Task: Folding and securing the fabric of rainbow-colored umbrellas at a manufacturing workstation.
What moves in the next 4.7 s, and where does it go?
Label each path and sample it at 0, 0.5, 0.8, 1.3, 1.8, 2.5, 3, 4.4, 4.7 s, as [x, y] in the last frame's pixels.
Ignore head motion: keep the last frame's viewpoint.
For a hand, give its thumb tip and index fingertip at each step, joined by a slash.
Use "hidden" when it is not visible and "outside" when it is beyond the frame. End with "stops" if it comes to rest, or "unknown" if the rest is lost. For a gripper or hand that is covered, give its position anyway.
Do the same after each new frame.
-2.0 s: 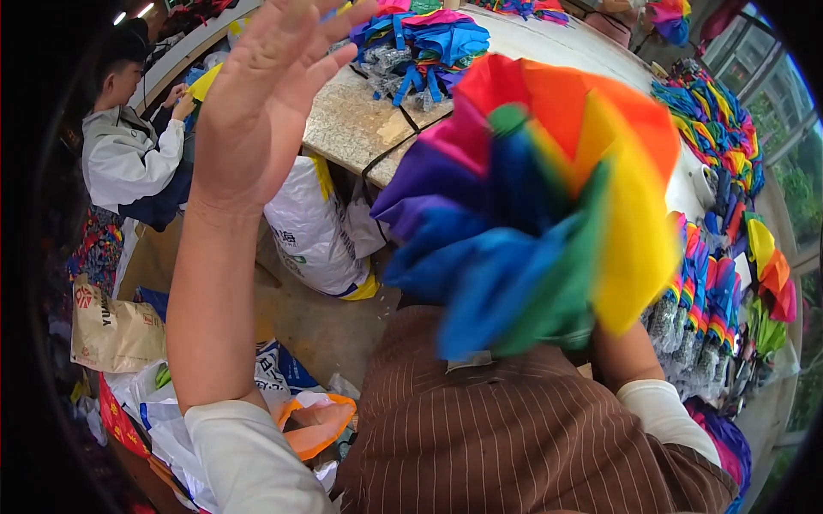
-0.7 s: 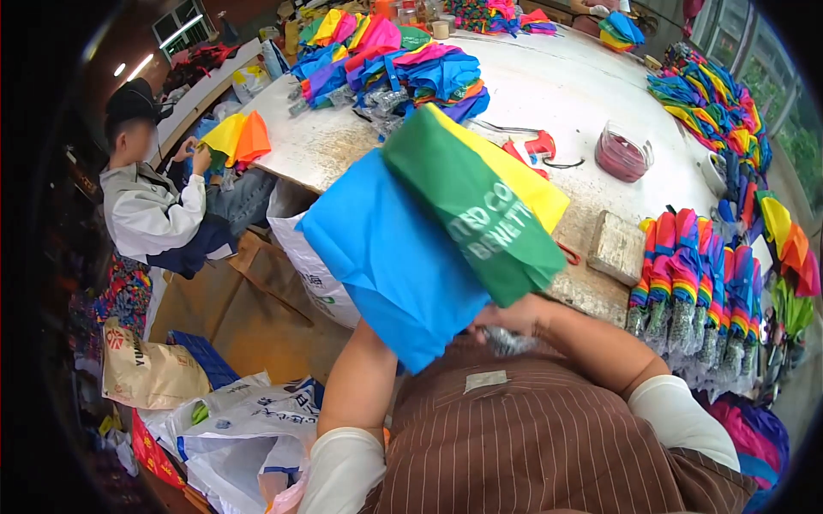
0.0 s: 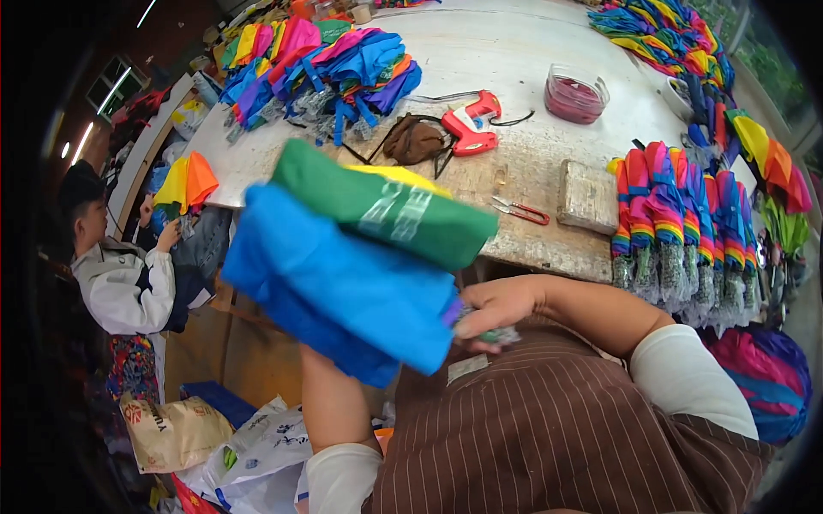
rainbow folding umbrella: [360, 263] [384, 268] [406, 306] [454, 358] [456, 353] [473, 294] [440, 272] [436, 309] [440, 319]
left hand: [282, 252]/[307, 210] [383, 262]/[349, 241] [405, 312]/[345, 281] [452, 397]/[416, 357] [425, 379]/[389, 312] [461, 291]/[382, 137] [429, 220]/[349, 122] [441, 311]/[388, 236] [445, 334]/[413, 287]
right hand: [456, 328]/[456, 331] [444, 285]/[463, 263] [501, 252]/[514, 261] [524, 324]/[521, 288] [495, 220]/[455, 199] [533, 324]/[422, 323] [476, 329]/[431, 284] [470, 286]/[466, 274] [459, 294]/[466, 270]

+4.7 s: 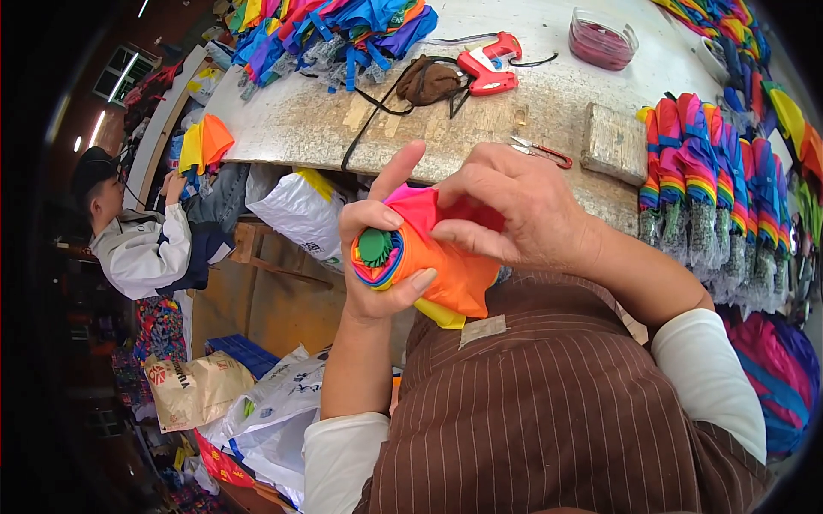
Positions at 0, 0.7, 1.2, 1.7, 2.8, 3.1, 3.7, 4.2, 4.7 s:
rainbow folding umbrella: [424, 254] [439, 254] [405, 211] [424, 171] [387, 164] [445, 169] [441, 202] [425, 185] [573, 151]
left hand: [430, 272]/[391, 218] [445, 284]/[413, 239] [352, 186]/[278, 32] [373, 91]/[332, 39] [367, 124]/[355, 112] [303, 134]/[341, 125] [360, 153]/[380, 154] [373, 145]/[372, 139] [379, 67]/[409, 68]
right hand: [449, 229]/[455, 200] [490, 127]/[502, 110] [466, 298]/[400, 233] [470, 252]/[427, 211] [454, 196]/[467, 217] [428, 232]/[428, 230] [487, 158]/[480, 145] [458, 231]/[446, 166] [559, 170]/[563, 116]

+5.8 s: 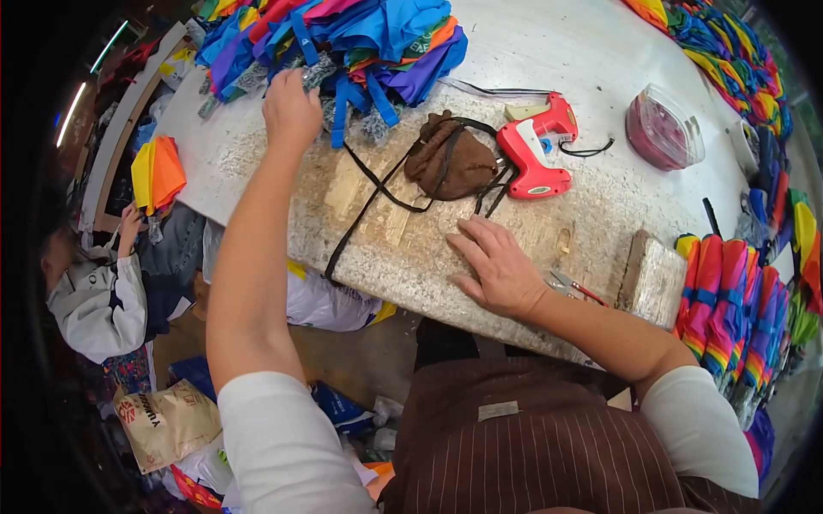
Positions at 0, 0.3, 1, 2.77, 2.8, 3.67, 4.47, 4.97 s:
rainbow folding umbrella: [370, 32] [398, 42] [418, 345] hidden hidden hidden [494, 475] [417, 344]
left hand: [318, 87]/[304, 70] [360, 91]/[348, 85] [493, 416]/[489, 383] [472, 484]/[466, 468] [473, 487]/[469, 472] [417, 491]/[323, 411] [420, 397]/[444, 391] [435, 390]/[449, 391]
right hand: [461, 276]/[458, 235] [459, 272]/[457, 234] [618, 232]/[539, 205] unknown

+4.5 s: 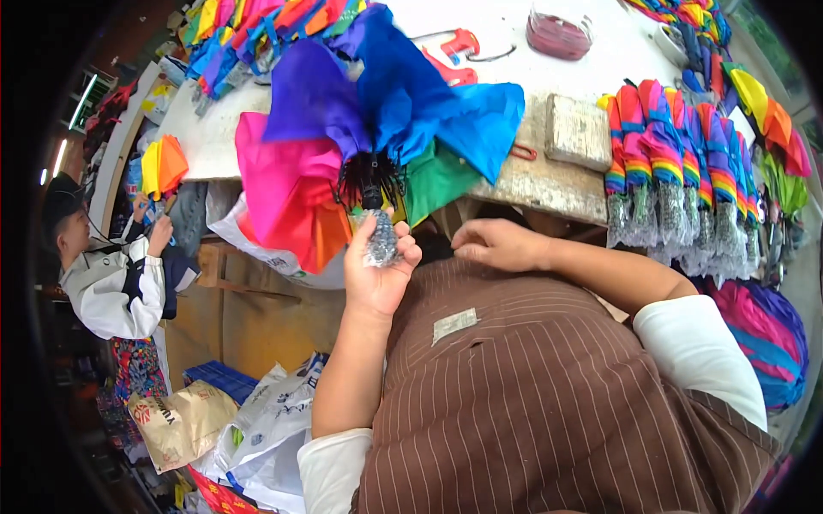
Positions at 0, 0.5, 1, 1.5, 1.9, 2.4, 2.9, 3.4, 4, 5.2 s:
rainbow folding umbrella: [375, 141] [364, 160] [367, 164] [380, 155] [367, 67] [389, 141] [397, 150] [396, 157] [396, 159] [403, 161]
red-handled thread snips: [519, 152] [519, 152] [519, 152] [519, 152] [523, 153] [528, 155] [518, 203] [511, 197] [504, 207] [516, 204]
left hand: [368, 218]/[388, 212] [381, 213]/[395, 218] [373, 208]/[388, 215] [345, 186]/[374, 187] [283, 214]/[333, 188] [355, 205]/[382, 202] [361, 212]/[387, 210] [364, 216]/[389, 212] [369, 214]/[392, 212] [376, 213]/[398, 212]
right hand: [460, 253]/[460, 246] [484, 162]/[480, 157] [451, 178]/[458, 186] [460, 264]/[475, 254] [509, 165]/[507, 149] [527, 167]/[520, 156] [518, 189]/[492, 205] [510, 180]/[486, 192] [506, 192]/[483, 207] [521, 183]/[509, 217]

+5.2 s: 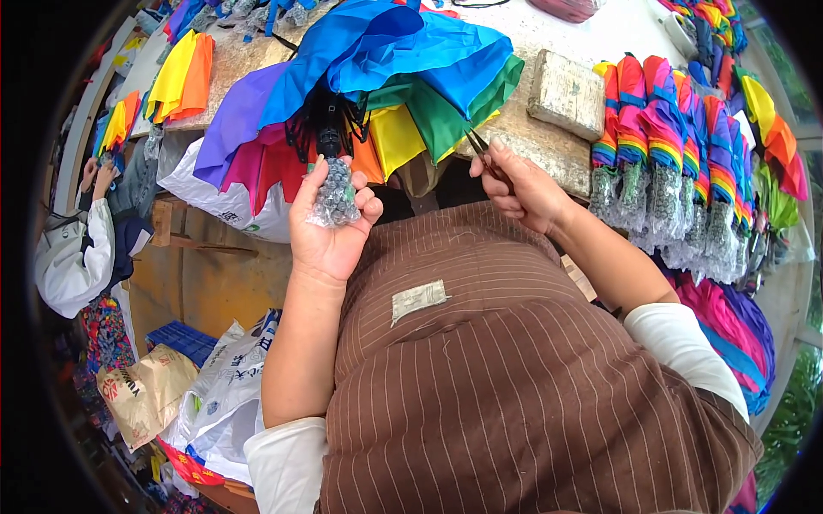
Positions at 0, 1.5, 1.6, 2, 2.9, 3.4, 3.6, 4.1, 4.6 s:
rainbow folding umbrella: [356, 100] [356, 103] [355, 103] [357, 104] [354, 103] [306, 71] [367, 76] [370, 77] [362, 82]
red-handled thread snips: [489, 158] [480, 134] [488, 135] [485, 150] [459, 168] [461, 175] [460, 173] [429, 175] [434, 171]
left hand: [319, 162]/[345, 161] [329, 166]/[352, 164] [329, 166]/[352, 165] [331, 167]/[354, 167] [332, 168]/[354, 167] [355, 157]/[335, 146] [361, 144]/[373, 142] [351, 145]/[371, 143] [335, 136]/[359, 136]
right hand: [497, 138]/[478, 176] [497, 124]/[476, 154] [504, 124]/[483, 157] [498, 141]/[482, 169] [471, 166]/[467, 198] [472, 173]/[469, 204] [473, 172]/[470, 200] [435, 179]/[445, 174] [451, 175]/[445, 195]

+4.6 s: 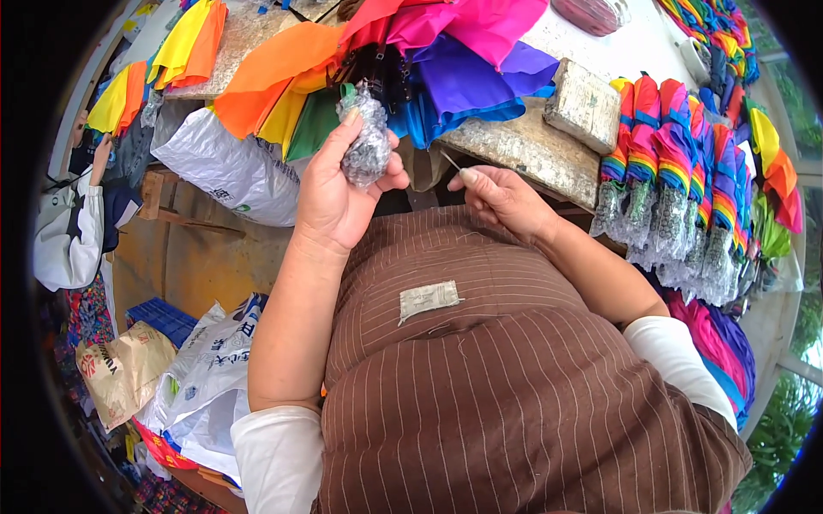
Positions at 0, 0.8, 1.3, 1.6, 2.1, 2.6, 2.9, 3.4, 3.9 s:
rainbow folding umbrella: [386, 64] [378, 71] [380, 71] [380, 70] [381, 69] [381, 68] [368, 51] [375, 61] [377, 66]
red-handled thread snips: [459, 168] [465, 144] [461, 143] [459, 146] [462, 149] [459, 144] [456, 160] [450, 148] [444, 137]
right hand: [463, 174]/[453, 193] [478, 147]/[459, 174] [473, 143]/[454, 171] [469, 148]/[451, 175] [474, 151]/[457, 180] [471, 148]/[455, 174] [465, 164]/[453, 192] unknown

